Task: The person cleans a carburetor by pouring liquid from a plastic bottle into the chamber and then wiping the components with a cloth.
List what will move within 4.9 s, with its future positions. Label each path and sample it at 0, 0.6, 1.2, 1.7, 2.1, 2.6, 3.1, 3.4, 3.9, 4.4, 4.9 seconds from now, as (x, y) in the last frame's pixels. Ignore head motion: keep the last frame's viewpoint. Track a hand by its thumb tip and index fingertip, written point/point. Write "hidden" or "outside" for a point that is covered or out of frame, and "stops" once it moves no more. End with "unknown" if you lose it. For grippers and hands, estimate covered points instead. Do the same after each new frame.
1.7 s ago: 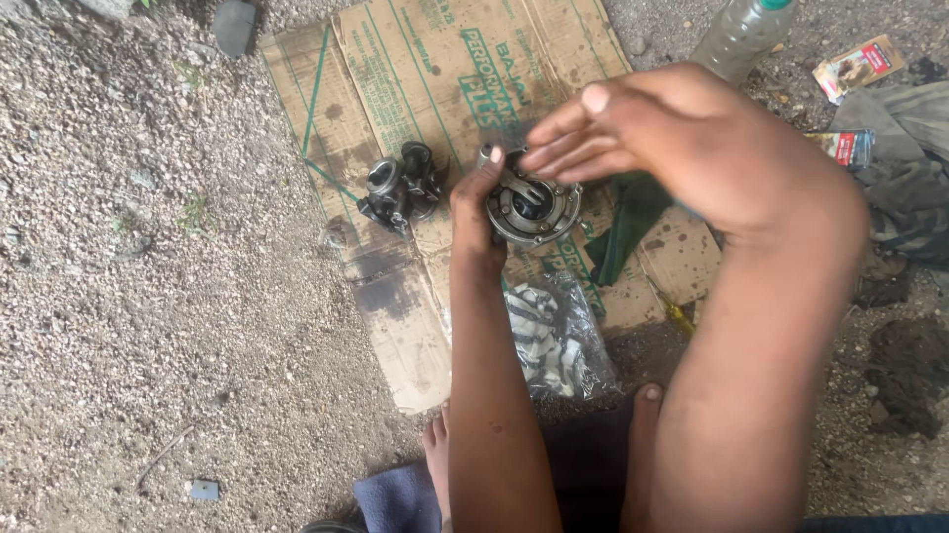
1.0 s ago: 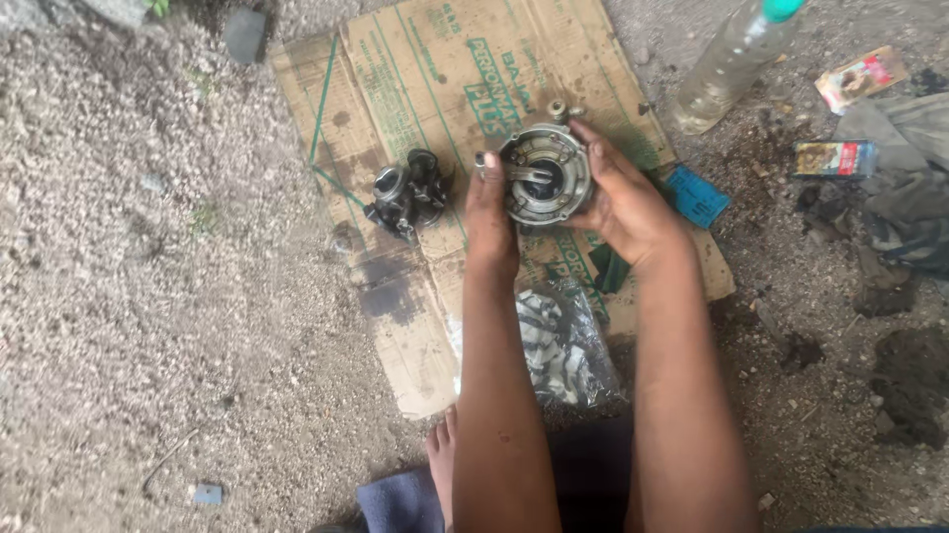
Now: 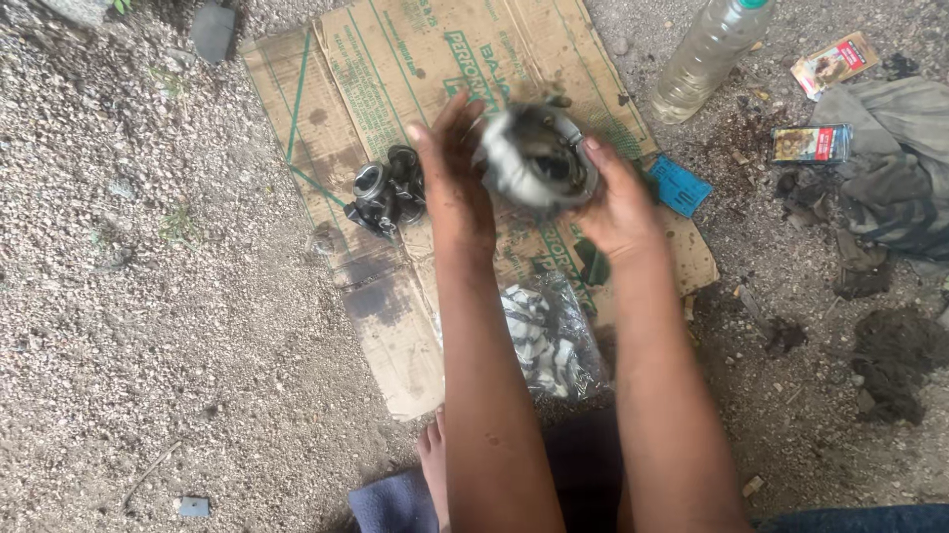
round silver metal carburetor housing: (537, 154) (544, 131) (558, 132) (563, 141) (552, 121) (563, 154) (554, 160) (520, 153) (516, 152) (528, 145) (510, 148)
left hand: (408, 134)/(462, 93) (488, 138)/(499, 130) (404, 170)/(450, 135) (389, 192)/(447, 137) (487, 139)/(510, 126) (524, 131)/(534, 145) (516, 135)/(509, 127) (478, 129)/(488, 124) (466, 131)/(478, 123) (484, 118)/(487, 100) (467, 125)/(469, 111)
right hand: (592, 144)/(569, 135) (581, 143)/(602, 105) (595, 151)/(625, 100) (605, 147)/(640, 86) (585, 138)/(632, 93) (625, 120)/(614, 120) (634, 123)/(611, 150) (605, 119)/(588, 148) (589, 140)/(578, 146) (615, 107)/(605, 135) (593, 112)/(579, 141)

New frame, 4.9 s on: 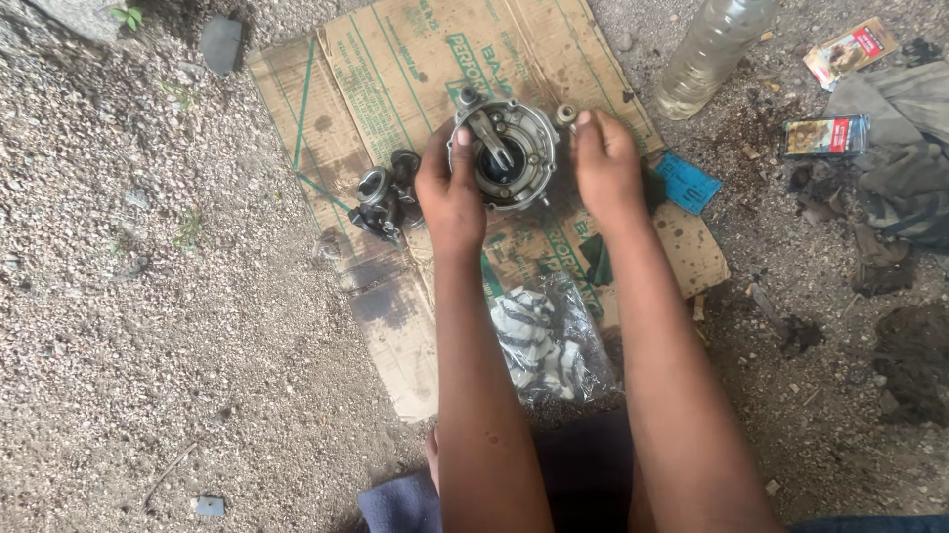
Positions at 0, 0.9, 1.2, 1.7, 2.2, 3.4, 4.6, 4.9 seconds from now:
round silver metal carburetor housing: (506, 152) (484, 169) (495, 168) (526, 152) (523, 148) (580, 82) (667, 45) (671, 46)
dark green cloth: (596, 258) (612, 166) (550, 135) (595, 157) (593, 123) (577, 190) (605, 168) (610, 166)
left hand: (461, 132)/(464, 118) (437, 151)/(446, 143) (445, 148)/(459, 144) (492, 130)/(478, 111) (481, 129)/(472, 115) (577, 88)/(546, 25) (655, 100)/(658, 1) (656, 109)/outside
right hand: (586, 115)/(575, 143) (618, 132)/(621, 130) (554, 135)/(569, 110) (590, 121)/(583, 137) (590, 117)/(590, 113) (602, 152)/(573, 133) (628, 116)/(591, 96) (631, 112)/(595, 88)

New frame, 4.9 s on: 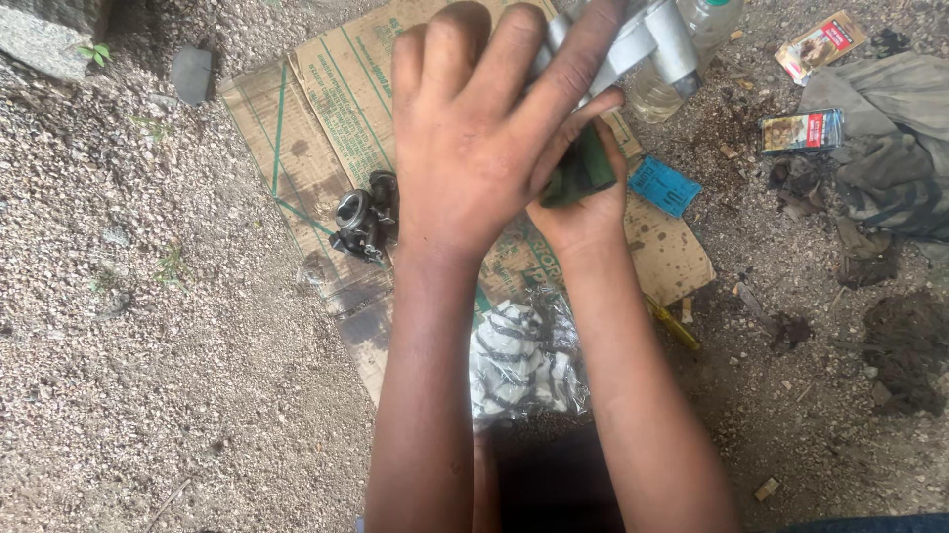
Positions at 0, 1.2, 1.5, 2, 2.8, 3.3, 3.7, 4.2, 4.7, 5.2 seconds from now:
round silver metal carburetor housing: (615, 47) (451, 92) (425, 107) (453, 116) (421, 107) (463, 99) (441, 109) (482, 126) (509, 145) (504, 149)
dark green cloth: (580, 167) (504, 83) (515, 181) (550, 80) (479, 151) (494, 116) (583, 126) (538, 110) (533, 192) (596, 130)
left hand: (608, 111)/outside (415, 79)/(400, 76) (374, 90)/(366, 88) (376, 102)/(406, 104) (404, 144)/(429, 115) (450, 129)/(471, 113) (440, 124)/(480, 115) (479, 149)/(512, 147) (460, 143)/(497, 168) (456, 121)/(452, 109)
right hand: (601, 110)/(561, 89) (511, 136)/(500, 104) (538, 156)/(539, 153) (530, 122)/(524, 67) (488, 183)/(468, 157) (505, 165)/(490, 123) (624, 129)/(630, 85) (525, 125)/(530, 112) (552, 153)/(539, 124) (675, 96)/(628, 99)

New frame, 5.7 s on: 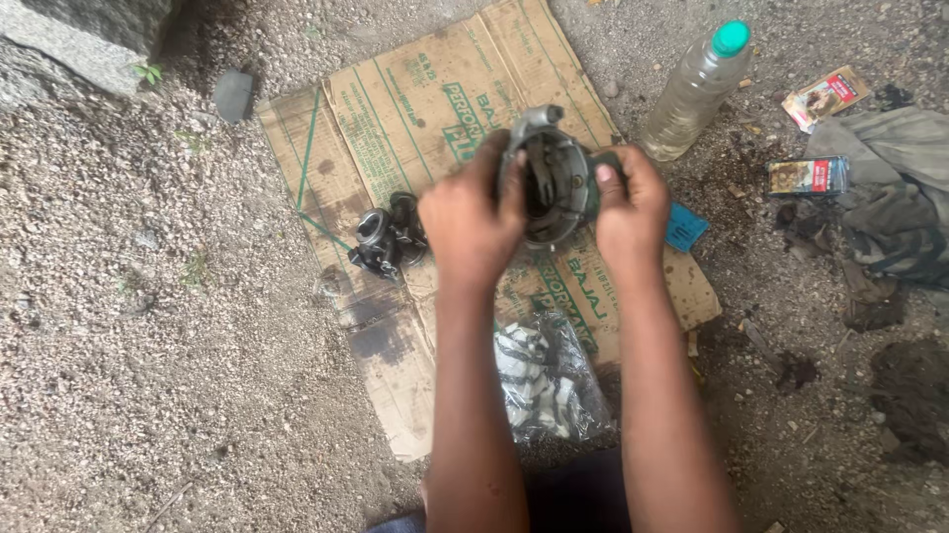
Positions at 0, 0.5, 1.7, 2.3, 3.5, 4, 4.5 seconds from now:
round silver metal carburetor housing: (546, 187) (545, 188) (559, 160) (634, 190) (545, 145) (485, 141) (560, 216)
dark green cloth: (602, 178) (611, 208) (625, 163) (543, 236) (542, 267) (532, 213) (536, 280)
left hand: (514, 152)/(506, 136) (507, 151)/(502, 140) (518, 105)/(511, 122) (639, 178)/(614, 152) (587, 114)/(531, 92) (485, 60)/(444, 119) (568, 226)/(527, 164)
right hand: (599, 166)/(593, 167) (635, 158)/(615, 161) (634, 137)/(625, 138) (596, 151)/(588, 162) (601, 203)/(551, 204) (570, 201)/(553, 181) (525, 222)/(488, 257)

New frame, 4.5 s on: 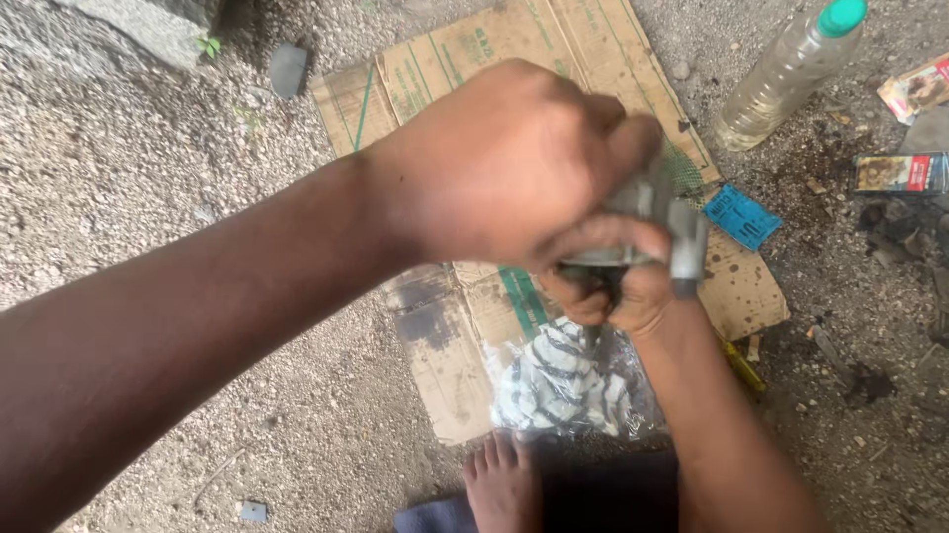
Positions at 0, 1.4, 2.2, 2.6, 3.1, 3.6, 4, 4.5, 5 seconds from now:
round silver metal carburetor housing: (630, 219) (598, 137) (609, 138) (526, 123) (543, 163) (506, 151) (536, 185) (504, 151) (575, 227)
dark green cloth: (596, 284) (613, 240) (721, 141) (601, 183) (557, 256) (585, 201) (548, 266) (572, 234) (577, 235)
left hand: (650, 235)/(600, 165) (606, 101)/(563, 75) (593, 34)/(545, 112) (521, 31)/(481, 80) (581, 104)/(523, 85) (510, 50)/(478, 132) (551, 124)/(512, 140) (477, 53)/(476, 124) (541, 158)/(555, 222)
right hand: (586, 223)/(544, 258) (611, 184)/(556, 208) (722, 167)/(709, 162) (624, 185)/(596, 182) (578, 194)/(532, 244) (632, 188)/(605, 176) (544, 215)/(525, 233) (569, 245)/(602, 161) (669, 265)/(701, 201)

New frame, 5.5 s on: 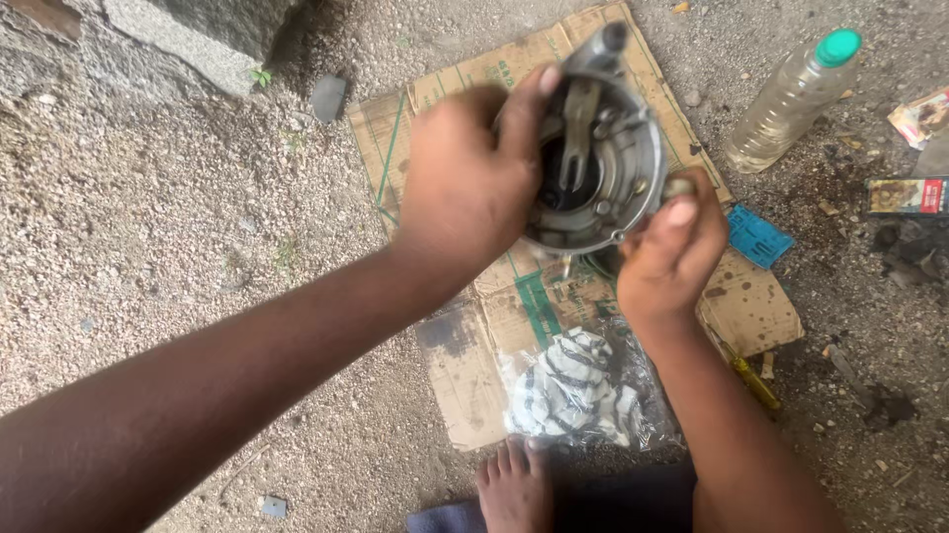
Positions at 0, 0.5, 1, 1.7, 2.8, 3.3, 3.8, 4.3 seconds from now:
round silver metal carburetor housing: (587, 163) (633, 186) (629, 145) (592, 151) (653, 160) (624, 182) (618, 183) (590, 178)
left hand: (551, 78)/(530, 149) (614, 186)/(590, 122) (660, 117)/(602, 103) (619, 60)/(554, 110) (615, 101)/(607, 155) (616, 140)/(586, 151) (586, 135)/(569, 153) (543, 133)/(557, 155)
right hand: (686, 201)/(649, 209) (594, 217)/(597, 255) (665, 171)/(636, 178) (660, 172)/(641, 183) (753, 117)/(739, 142) (708, 161)/(647, 196) (714, 167)/(689, 171) (657, 170)/(644, 182)

